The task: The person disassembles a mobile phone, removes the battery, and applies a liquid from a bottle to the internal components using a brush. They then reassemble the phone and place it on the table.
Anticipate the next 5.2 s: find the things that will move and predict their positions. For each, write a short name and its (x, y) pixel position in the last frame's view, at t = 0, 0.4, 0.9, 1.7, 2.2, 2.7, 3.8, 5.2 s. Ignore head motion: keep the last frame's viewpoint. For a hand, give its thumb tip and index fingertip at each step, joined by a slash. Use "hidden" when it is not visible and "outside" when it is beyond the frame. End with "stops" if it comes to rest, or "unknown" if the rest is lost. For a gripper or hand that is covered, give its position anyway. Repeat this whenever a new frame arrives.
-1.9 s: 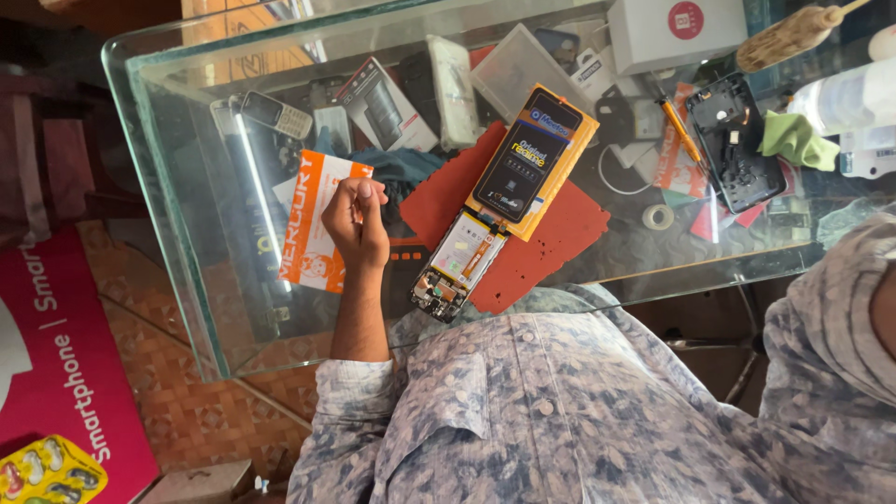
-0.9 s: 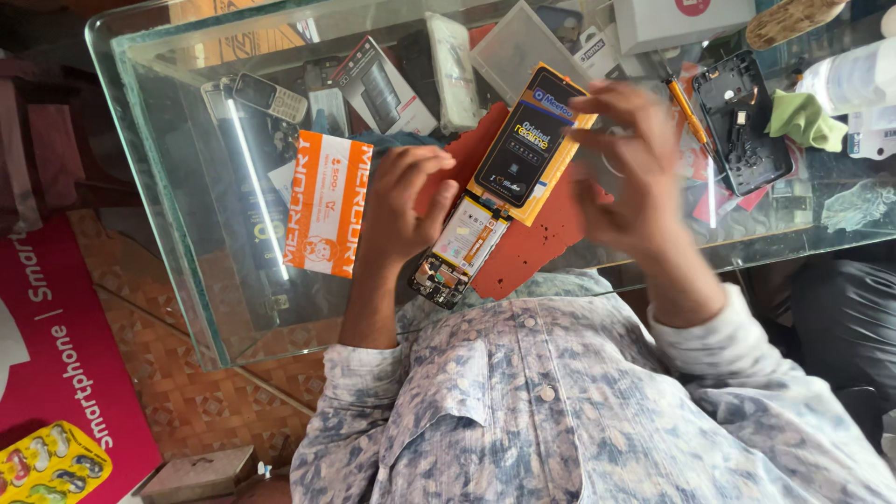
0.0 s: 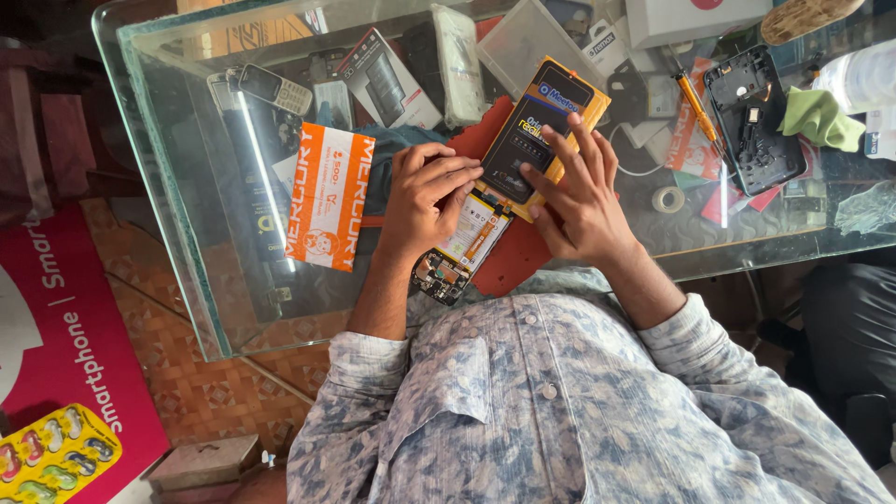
left hand: (472, 184)/(480, 171) (474, 184)/(482, 171) (475, 187)/(483, 172) (480, 191)/(483, 165) (482, 192)/(487, 172) stops
right hand: (531, 212)/(521, 181) (539, 217)/(528, 193) (539, 217)/(527, 179) (534, 214)/(517, 188) (529, 210)/(523, 194) (531, 208)/(530, 189) (524, 213)/(529, 199) (573, 172)/(568, 133)

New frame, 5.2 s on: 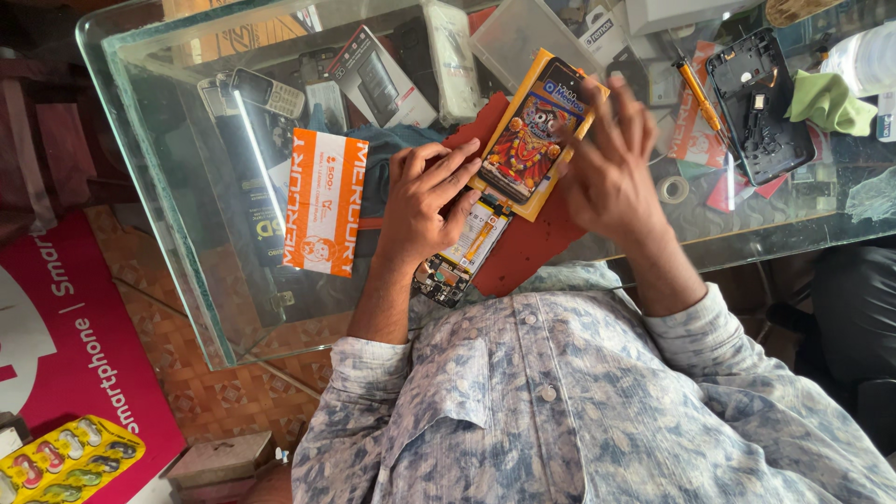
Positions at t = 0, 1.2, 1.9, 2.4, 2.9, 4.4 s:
left hand: (479, 194)/(476, 162) (461, 268)/(444, 213) (463, 269)/(446, 214) (460, 270)/(448, 189) (461, 272)/(440, 180) (461, 275)/(439, 184)
right hand: (567, 165)/(560, 125) (558, 181)/(567, 128) (523, 216)/(514, 162) (572, 179)/(584, 134) (538, 180)/(549, 116) (533, 181)/(545, 119)

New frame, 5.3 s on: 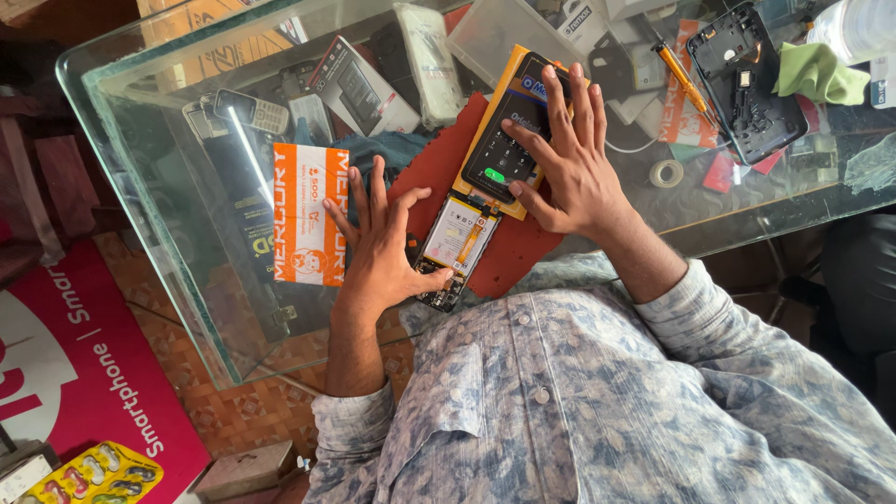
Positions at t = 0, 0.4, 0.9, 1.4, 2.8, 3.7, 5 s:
right hand: (513, 182)/(509, 125) (531, 175)/(533, 137) (516, 189)/(511, 142) (512, 196)/(500, 148) (509, 182)/(507, 124) (518, 183)/(516, 145) (513, 206)/(505, 170)

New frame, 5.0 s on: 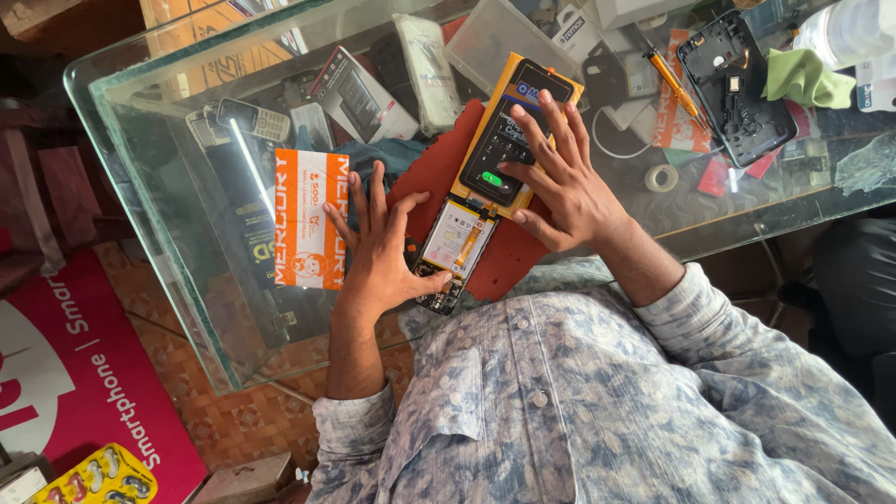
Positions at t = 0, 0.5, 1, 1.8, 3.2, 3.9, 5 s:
right hand: (516, 209)/(508, 173) (514, 187)/(511, 130) (516, 190)/(513, 142) (514, 203)/(505, 158) (519, 184)/(520, 135) (511, 195)/(504, 142) (507, 213)/(496, 166)

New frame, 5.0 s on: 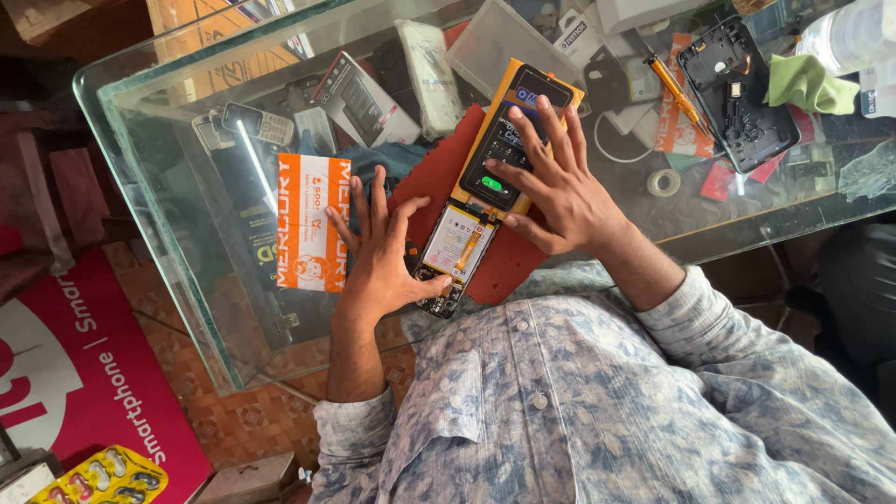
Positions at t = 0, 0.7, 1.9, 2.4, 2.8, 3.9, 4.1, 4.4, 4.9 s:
opened phone body with exposed circuit board: (454, 259) (454, 259) (440, 271) (432, 287) (431, 288) (434, 286) (437, 280) (439, 270) (435, 279)
left hand: (449, 285)/(424, 201) (421, 263)/(399, 243) (461, 294)/(417, 273) stops
right hand: (507, 214)/(496, 166) (517, 205)/(513, 187) (450, 256)/(444, 250) (431, 263)/(429, 258) (441, 273)/(430, 251) (449, 270)/(437, 257) (453, 268)/(433, 260) (459, 259)/(449, 257) (452, 269)/(435, 261)

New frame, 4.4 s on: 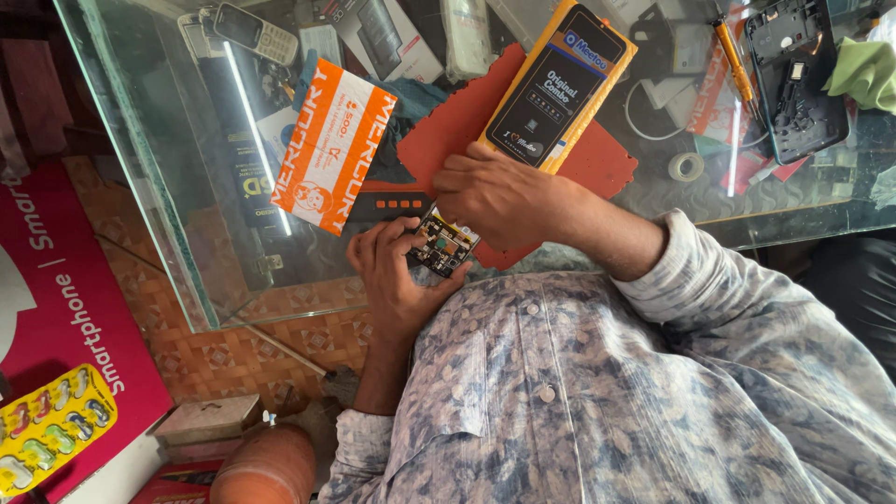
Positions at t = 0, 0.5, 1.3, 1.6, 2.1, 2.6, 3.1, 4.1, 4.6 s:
replacement phone screen with yellow padded envelope: (557, 88) (557, 88) (557, 88) (557, 88) (557, 88) (571, 98) (438, 99) (337, 174) (339, 176)
opened phone body with exposed circuit board: (452, 235) (446, 245) (442, 253) (444, 254) (474, 219) (506, 224) (506, 224) (542, 210) (534, 171)
silver phone battery with yellow edges: (459, 227) (459, 227) (459, 227) (459, 227) (459, 227) (459, 227) (459, 227) (543, 211) (518, 195)
left hand: (466, 261)/(421, 238) (466, 262)/(420, 238) (463, 260)/(421, 239) (462, 263)/(421, 238) (491, 271)/(434, 227) (562, 132)/(527, 64) (421, 102)/(406, 82) (375, 175)/(352, 151) (470, 167)/(529, 139)
right hand: (471, 228)/(461, 224) (462, 237)/(445, 226) (463, 245)/(452, 234) (464, 244)/(461, 229) (518, 221)/(505, 202) (625, 170)/(630, 168) (586, 173)/(599, 151) (543, 244)/(538, 172) (536, 217)/(551, 162)

